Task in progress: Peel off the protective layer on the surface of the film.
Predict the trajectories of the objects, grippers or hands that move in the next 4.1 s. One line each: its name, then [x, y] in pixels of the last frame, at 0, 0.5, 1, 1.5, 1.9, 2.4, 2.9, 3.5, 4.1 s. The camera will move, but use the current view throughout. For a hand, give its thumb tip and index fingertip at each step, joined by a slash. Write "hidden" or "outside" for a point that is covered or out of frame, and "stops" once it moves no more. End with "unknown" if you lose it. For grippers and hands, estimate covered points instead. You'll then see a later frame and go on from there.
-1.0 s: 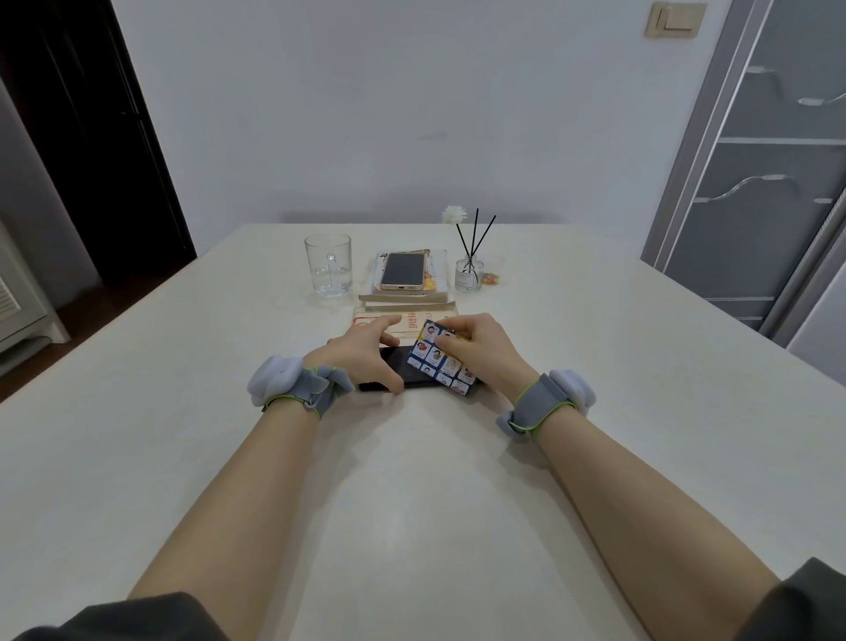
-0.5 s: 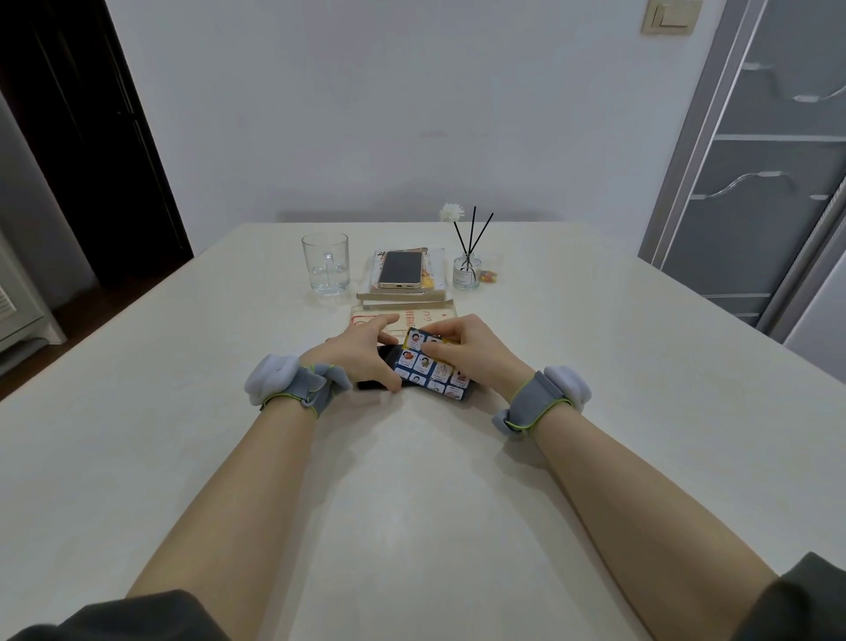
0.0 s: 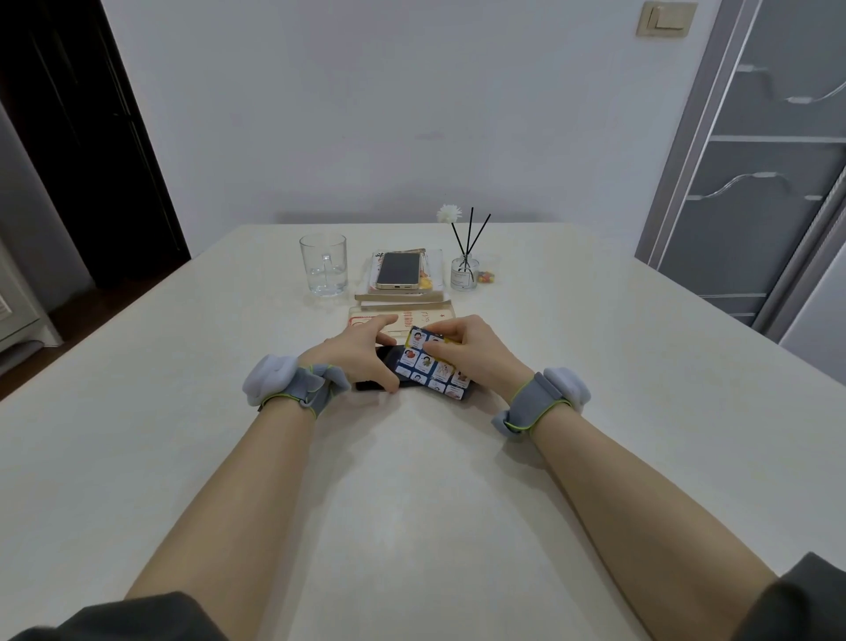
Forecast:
blue and white cartoon-patterned card: [435, 363] [500, 338] [442, 360] [448, 362] [452, 361] [447, 364] [443, 365] [511, 341] [500, 359]
left hand: [395, 387]/[395, 316] [410, 343]/[419, 328] [377, 338]/[400, 329] [372, 338]/[397, 326] [371, 339]/[397, 327] [370, 340]/[396, 326] [368, 340]/[393, 327] [376, 337]/[404, 329] [394, 332]/[417, 328]
right hand: [426, 343]/[418, 332] [509, 328]/[506, 315] [445, 345]/[431, 328] [444, 346]/[430, 330] [450, 345]/[434, 329] [443, 344]/[427, 330] [435, 349]/[421, 335] [524, 328]/[521, 320] [531, 341]/[524, 316]

